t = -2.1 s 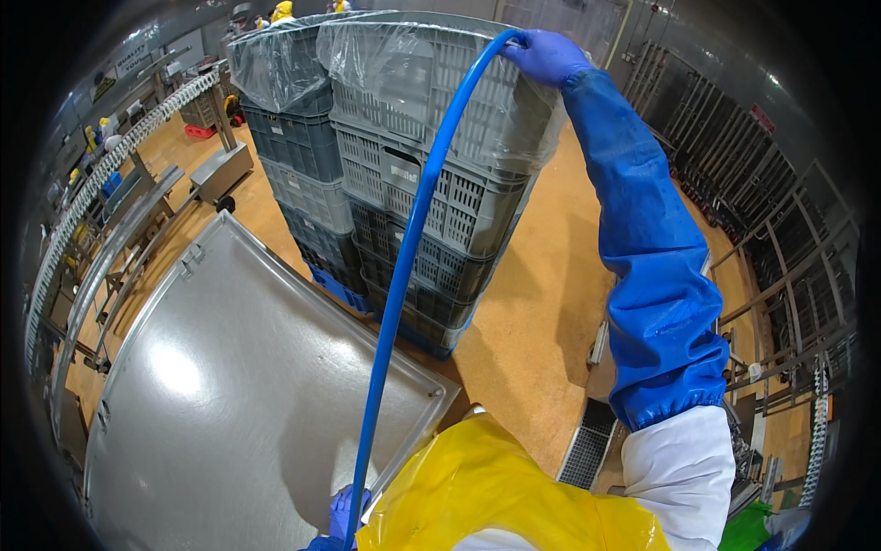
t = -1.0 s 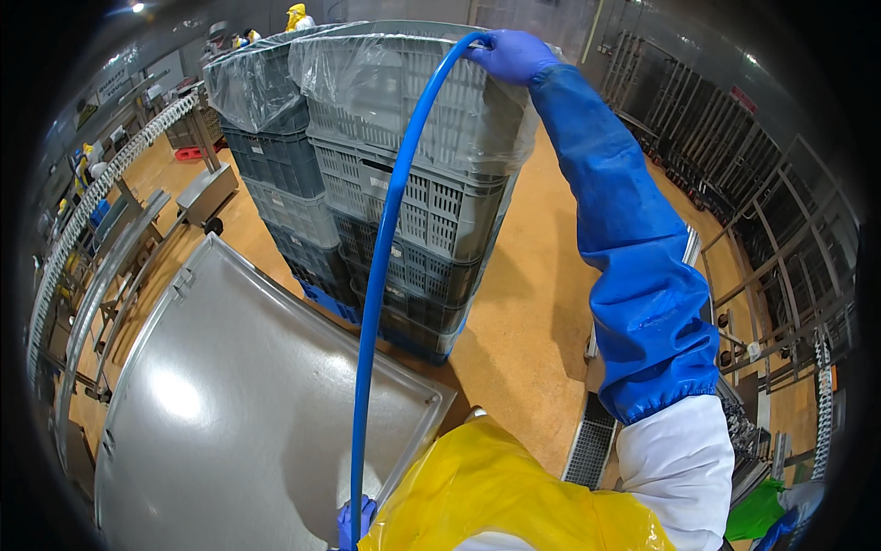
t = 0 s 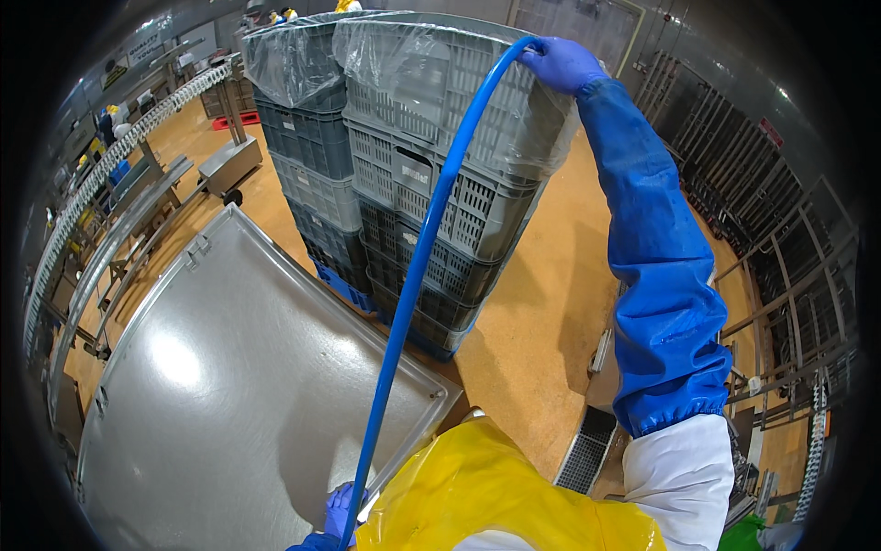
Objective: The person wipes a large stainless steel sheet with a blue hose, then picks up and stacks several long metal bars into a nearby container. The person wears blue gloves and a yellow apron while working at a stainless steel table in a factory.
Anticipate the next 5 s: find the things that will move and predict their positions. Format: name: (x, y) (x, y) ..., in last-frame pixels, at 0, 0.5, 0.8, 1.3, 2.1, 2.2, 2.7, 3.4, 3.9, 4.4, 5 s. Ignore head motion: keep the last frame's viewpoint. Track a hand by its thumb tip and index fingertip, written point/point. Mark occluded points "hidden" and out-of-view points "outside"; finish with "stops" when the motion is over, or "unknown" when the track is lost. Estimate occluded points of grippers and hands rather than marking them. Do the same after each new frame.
blue hose: (420, 258) (420, 259) (419, 260) (415, 263) (423, 246) (415, 245) (446, 359) (442, 362) (434, 344) (433, 319) (427, 276)
left hand: (366, 510)/(366, 493) (372, 515)/(366, 493) (374, 514)/(368, 491) (372, 514)/(366, 491) (375, 504)/(374, 491) (373, 505)/(371, 491) (348, 547)/(340, 526) (347, 549)/(340, 526) (349, 542)/(344, 520) (356, 531)/(349, 510) (368, 522)/(358, 497)
right hand: (521, 56)/(526, 55) (521, 56)/(526, 54) (522, 56)/(525, 53) (517, 58)/(524, 54) (527, 56)/(539, 53) (519, 54)/(529, 51) (523, 64)/(519, 62) (513, 63)/(512, 60) (502, 57)/(509, 56) (503, 58)/(510, 56) (514, 56)/(520, 54)

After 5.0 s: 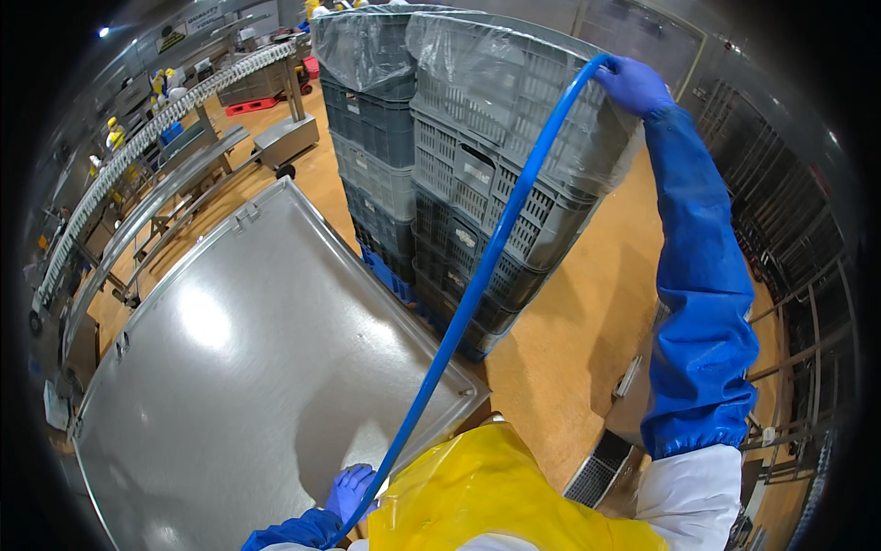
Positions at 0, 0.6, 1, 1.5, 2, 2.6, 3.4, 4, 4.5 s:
blue hose: (486, 269) (475, 235) (482, 230) (481, 257) (482, 268) (483, 281) (483, 265) (484, 262) (480, 274)
left hand: (379, 503)/(374, 476) (384, 487)/(388, 475) (386, 485)/(392, 474) (382, 495)/(382, 475) (375, 501)/(375, 477) stops
right hand: (589, 70)/(594, 68) (590, 66)/(604, 69) (599, 66)/(613, 65) (593, 72)/(596, 68) unknown

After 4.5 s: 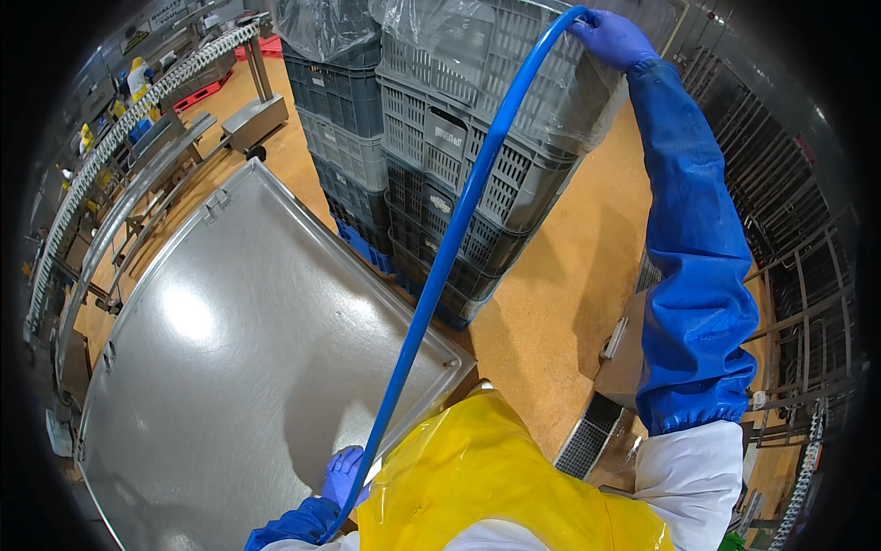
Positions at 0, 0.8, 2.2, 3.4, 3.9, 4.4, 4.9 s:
blue hose: (454, 240) (449, 259) (455, 227) (487, 105) (556, 53) (430, 191) (457, 210)

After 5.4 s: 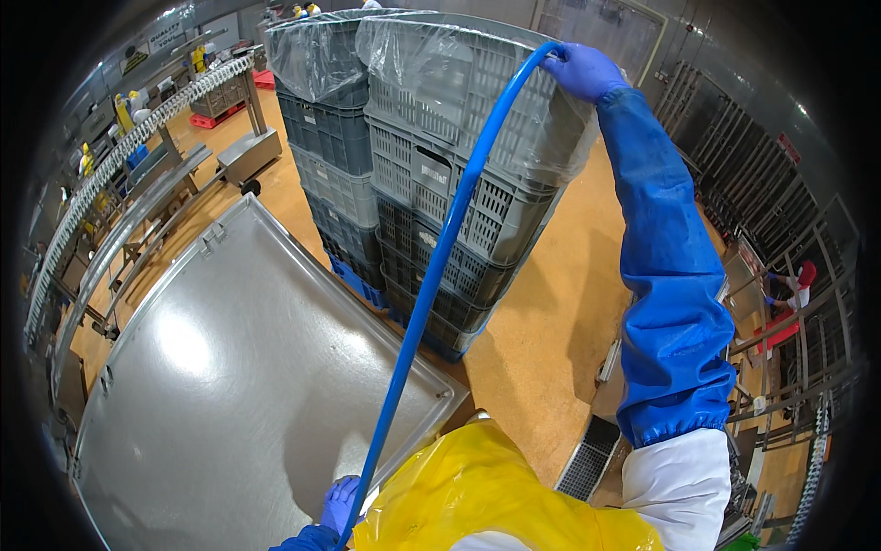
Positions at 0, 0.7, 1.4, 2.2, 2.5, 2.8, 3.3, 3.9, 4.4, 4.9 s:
blue hose: (440, 255) (442, 274) (444, 271) (443, 280) (445, 278) (447, 276) (444, 270) (437, 260) stops

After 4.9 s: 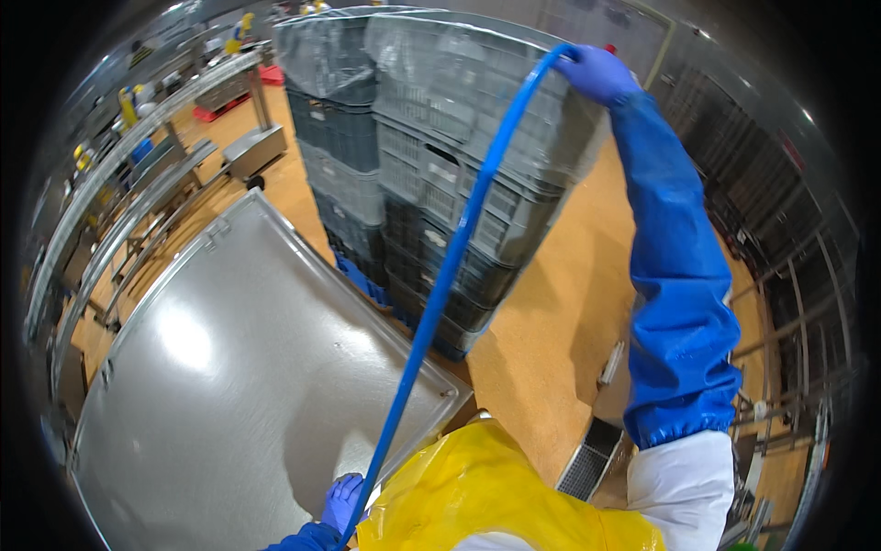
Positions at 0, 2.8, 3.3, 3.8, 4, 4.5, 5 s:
blue hose: (452, 262) (423, 467) (448, 399) (430, 358) (435, 337) (435, 316) (441, 326)
left hand: (370, 508)/(364, 484) outside outside/(331, 545) (346, 550)/(340, 527) (353, 544)/(346, 519) (361, 535)/(355, 511) (359, 538)/(353, 515)
right hand: (555, 61)/(562, 61) (573, 88)/(577, 84) (551, 86)/(557, 82) (544, 73)/(547, 71) (543, 66)/(552, 62) (552, 67)/(561, 64) (555, 77)/(562, 72)

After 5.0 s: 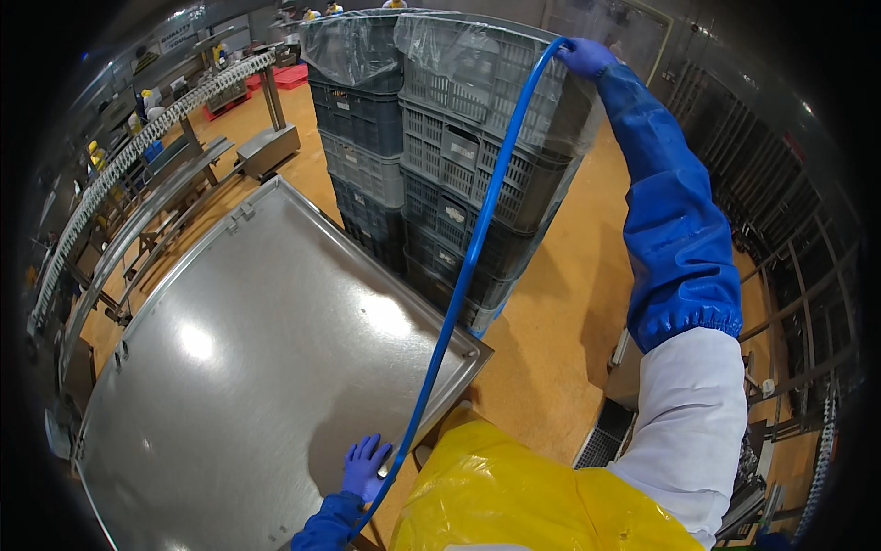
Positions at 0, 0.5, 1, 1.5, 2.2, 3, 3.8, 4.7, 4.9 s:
blue hose: (474, 248) (473, 260) (471, 269) (483, 279) (473, 242) (471, 228) (468, 241) (473, 250) (474, 250)

